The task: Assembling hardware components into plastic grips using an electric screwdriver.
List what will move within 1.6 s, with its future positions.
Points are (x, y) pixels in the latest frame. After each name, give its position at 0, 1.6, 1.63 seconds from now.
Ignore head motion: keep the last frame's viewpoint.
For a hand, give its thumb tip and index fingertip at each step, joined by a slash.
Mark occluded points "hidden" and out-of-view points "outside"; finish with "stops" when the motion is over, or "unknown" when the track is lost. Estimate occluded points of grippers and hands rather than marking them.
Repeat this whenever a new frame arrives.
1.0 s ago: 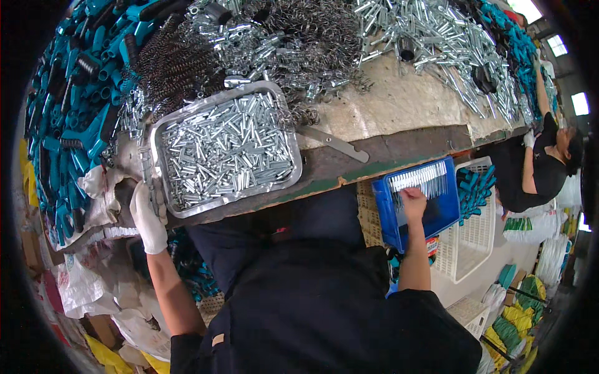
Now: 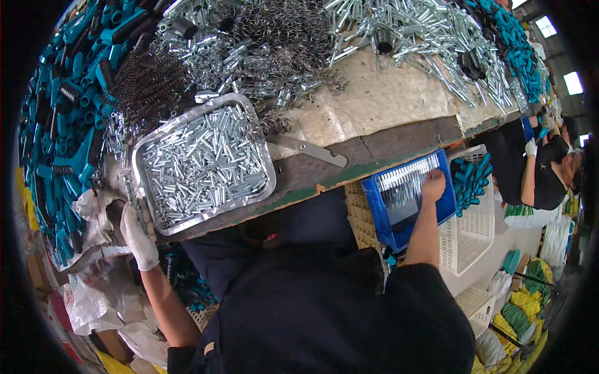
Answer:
bunch of silver metal levers: (430, 175) (203, 216) (204, 216)
left hand: (127, 206)/(138, 199) (207, 244)/(202, 240) (205, 243)/(203, 241)
right hand: (430, 174)/(433, 173) (234, 175)/(226, 181) (236, 174)/(228, 179)

